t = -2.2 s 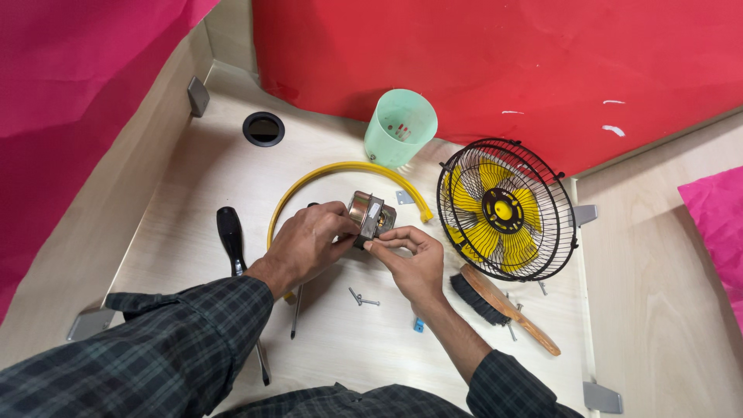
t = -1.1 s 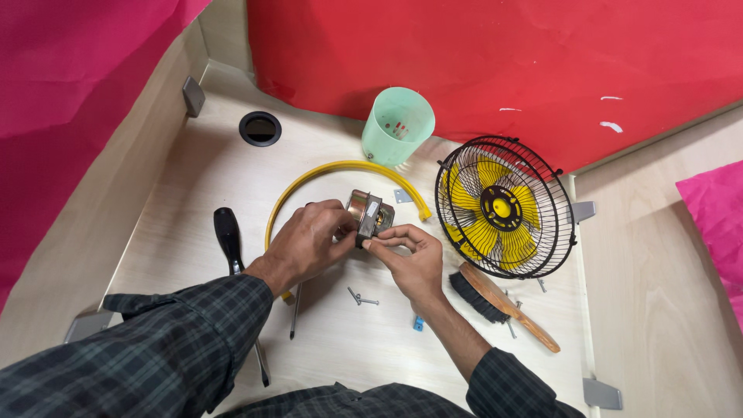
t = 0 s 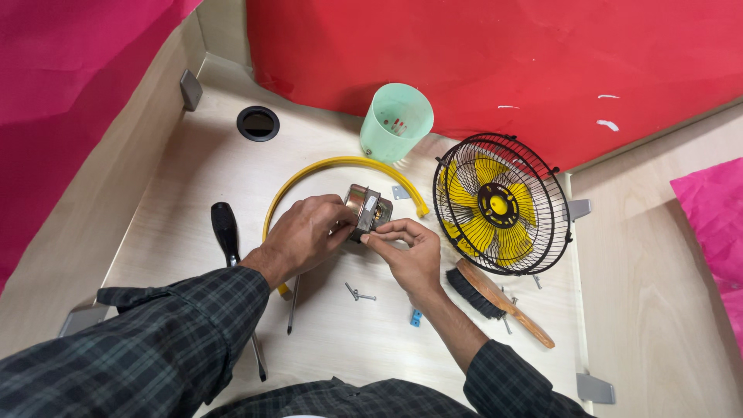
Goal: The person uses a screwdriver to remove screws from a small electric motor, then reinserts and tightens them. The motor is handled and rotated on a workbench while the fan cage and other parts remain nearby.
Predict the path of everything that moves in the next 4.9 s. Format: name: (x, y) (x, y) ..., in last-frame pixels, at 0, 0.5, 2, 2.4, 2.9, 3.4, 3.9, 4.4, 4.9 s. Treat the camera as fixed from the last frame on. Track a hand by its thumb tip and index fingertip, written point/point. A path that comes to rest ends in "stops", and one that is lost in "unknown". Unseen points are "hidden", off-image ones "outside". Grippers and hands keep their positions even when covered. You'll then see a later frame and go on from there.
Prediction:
black-handled Phillips screwdriver: (294, 295) (294, 295) (294, 295) (294, 295) (294, 295) (294, 295) (294, 295) (294, 295) (303, 237)
long thin motor screw: (376, 235) (378, 235) (377, 236) (378, 236) (380, 236) (380, 237) (380, 236) (395, 238) (385, 237)
left hand: (346, 233)/(351, 227) (347, 233)/(350, 226) (348, 236)/(354, 225) (346, 237)/(353, 228) (350, 236)/(355, 228) (350, 237)/(353, 229) (349, 240)/(352, 231) (351, 238)/(349, 230) (317, 238)/(298, 213)
right hand: (367, 240)/(376, 232) (367, 241)/(376, 232) (368, 242)/(376, 232) (367, 242)/(376, 233) (369, 241)/(378, 231) (370, 243)/(381, 234) (370, 243)/(381, 234) (413, 237)/(413, 229) (401, 244)/(397, 244)

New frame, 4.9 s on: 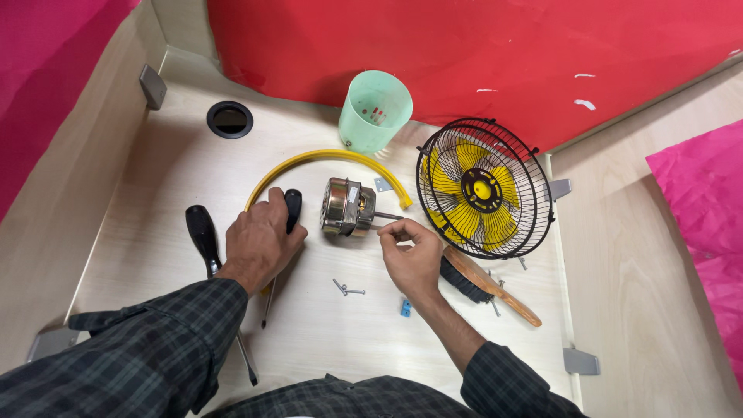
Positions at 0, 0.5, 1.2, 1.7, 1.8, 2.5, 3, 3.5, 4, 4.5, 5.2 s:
small metal electric motor: (349, 208) (351, 208) (353, 209) (352, 206) (351, 209) (352, 208) (350, 211) (342, 216) (341, 216) stops
black-handled Phillips screwdriver: (286, 232) (334, 222) (406, 253) (375, 265) (367, 273) (398, 260) (428, 241) (423, 243) (419, 243) (417, 240) (413, 240)
left hand: (300, 232)/(280, 208) (367, 238)/(365, 196) (337, 235)/(339, 221) (332, 234)/(336, 225) (334, 233)/(336, 225) (333, 235)/(334, 219) (352, 253)/(369, 196) (350, 253)/(358, 204) (345, 254)/(357, 204) (343, 257)/(352, 205) (338, 258)/(350, 206)
right hand: (386, 234)/(382, 233) (388, 211)/(376, 219) (455, 228)/(452, 237) (382, 219)/(393, 221) (370, 228)/(389, 226) (427, 221)/(425, 228) (475, 230)/(482, 241) (467, 233)/(476, 243) (462, 229)/(471, 239) (459, 231)/(478, 226) (460, 232)/(468, 225)

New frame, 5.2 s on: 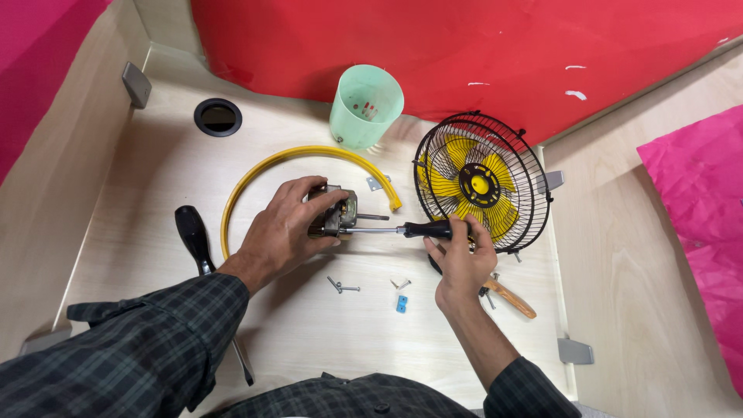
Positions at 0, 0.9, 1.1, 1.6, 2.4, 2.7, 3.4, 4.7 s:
small metal electric motor: (332, 209) (318, 208) (317, 208) (317, 207) (318, 205) stops
black-handled Phillips screwdriver: (409, 230) (398, 228) (395, 227) (393, 226) (394, 220) stops
left hand: (334, 249)/(346, 196) (325, 248)/(329, 191) (321, 247)/(327, 190) (320, 248)/(328, 187) (323, 246)/(328, 189) (323, 245)/(328, 189) (324, 244)/(328, 189) (306, 233)/(306, 220)
right hand: (455, 221)/(463, 214) (450, 221)/(456, 221) (448, 226)/(458, 221) (446, 233)/(448, 224) (443, 219)/(450, 204) (444, 211)/(447, 206) (450, 207)/(445, 215) (438, 212)/(454, 212)

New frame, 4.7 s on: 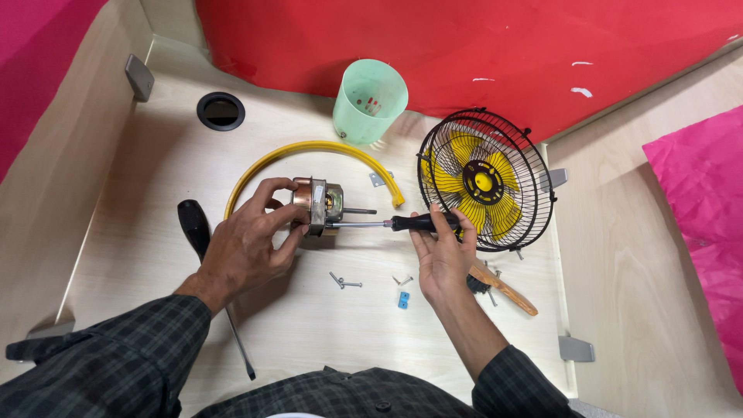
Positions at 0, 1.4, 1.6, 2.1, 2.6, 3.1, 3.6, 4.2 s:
black-handled Phillips screwdriver: (395, 223) (376, 266) (375, 264) (377, 260) (378, 259) (378, 257) (384, 258) (394, 215)
left hand: (301, 235)/(301, 222) (309, 242)/(312, 223) (309, 239)/(311, 221) (311, 242)/(311, 218) (309, 237)/(313, 216) (313, 235)/(314, 216) (315, 236)/(311, 213) (330, 232)/(307, 213)
right hand: (437, 214)/(453, 213) (326, 224)/(350, 225) (326, 224)/(350, 225) (326, 224)/(350, 224) (328, 223)/(350, 220) (330, 221)/(348, 217) (353, 203)/(366, 202) (430, 186)/(450, 179)

